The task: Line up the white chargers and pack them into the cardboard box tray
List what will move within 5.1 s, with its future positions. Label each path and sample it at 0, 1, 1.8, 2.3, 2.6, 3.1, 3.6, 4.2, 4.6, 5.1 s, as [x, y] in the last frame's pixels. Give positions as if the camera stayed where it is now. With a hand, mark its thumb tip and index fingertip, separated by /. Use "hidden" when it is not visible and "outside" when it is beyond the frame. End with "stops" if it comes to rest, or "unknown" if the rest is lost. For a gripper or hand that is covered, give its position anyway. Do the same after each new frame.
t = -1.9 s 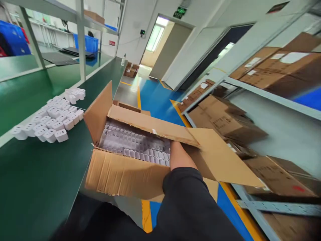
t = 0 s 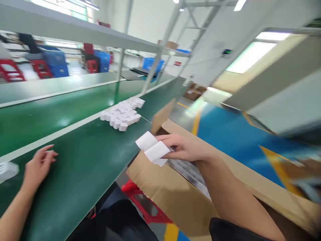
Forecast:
bunch of white chargers: [154, 149] [38, 163] [33, 172] [30, 172] [29, 172] [33, 170] [44, 161] [43, 163] [38, 168] [37, 171]
right hand: [158, 157]/[151, 157] [36, 164]/[34, 160] [39, 158]/[41, 160] [46, 151]/[43, 150] [46, 151]/[41, 153] [47, 149]/[41, 152] [53, 143]/[48, 144] [48, 147]/[44, 149] [43, 153]/[38, 157] [44, 157]/[42, 158]

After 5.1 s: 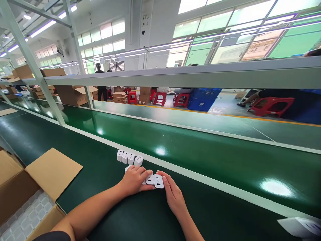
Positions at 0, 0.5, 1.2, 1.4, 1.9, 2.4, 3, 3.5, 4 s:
left hand: [156, 190]/[151, 172] [150, 189]/[145, 169] [154, 187]/[149, 174] [156, 189]/[151, 176] [147, 193]/[148, 174] [147, 188]/[147, 170] [148, 186]/[149, 169] stops
right hand: [162, 177]/[157, 173] [152, 186]/[150, 173] [150, 186]/[149, 173] [151, 186]/[150, 174] [149, 186]/[146, 175] [153, 183]/[150, 174] stops

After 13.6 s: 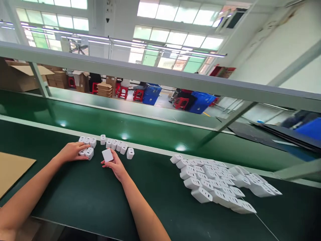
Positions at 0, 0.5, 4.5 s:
bunch of white chargers: [87, 153] [79, 153] [83, 150]
left hand: [88, 157]/[90, 147] [77, 144]/[79, 137] [131, 200]/[135, 167]
right hand: [103, 163]/[106, 149] [102, 166]/[105, 155] [162, 205]/[159, 185]

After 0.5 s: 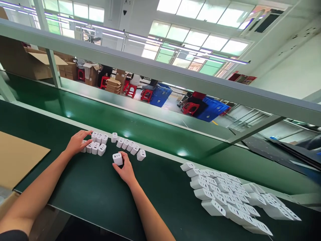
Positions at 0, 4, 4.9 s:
bunch of white chargers: hidden [195, 221] [120, 164]
left hand: [92, 139]/[93, 132] [147, 203]/[155, 171] [123, 178]/[127, 157]
right hand: [115, 163]/[118, 153] [187, 216]/[180, 193] [118, 167]/[117, 157]

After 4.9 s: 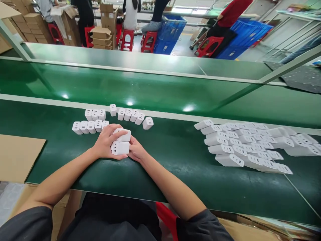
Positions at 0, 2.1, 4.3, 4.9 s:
bunch of white chargers: [121, 141] hidden [130, 128] [130, 128]
bunch of white chargers: hidden hidden [151, 162] [120, 145]
left hand: [127, 155]/[128, 133] outside [147, 173]/[152, 150] [117, 151]/[117, 139]
right hand: [119, 145]/[118, 133] outside unknown

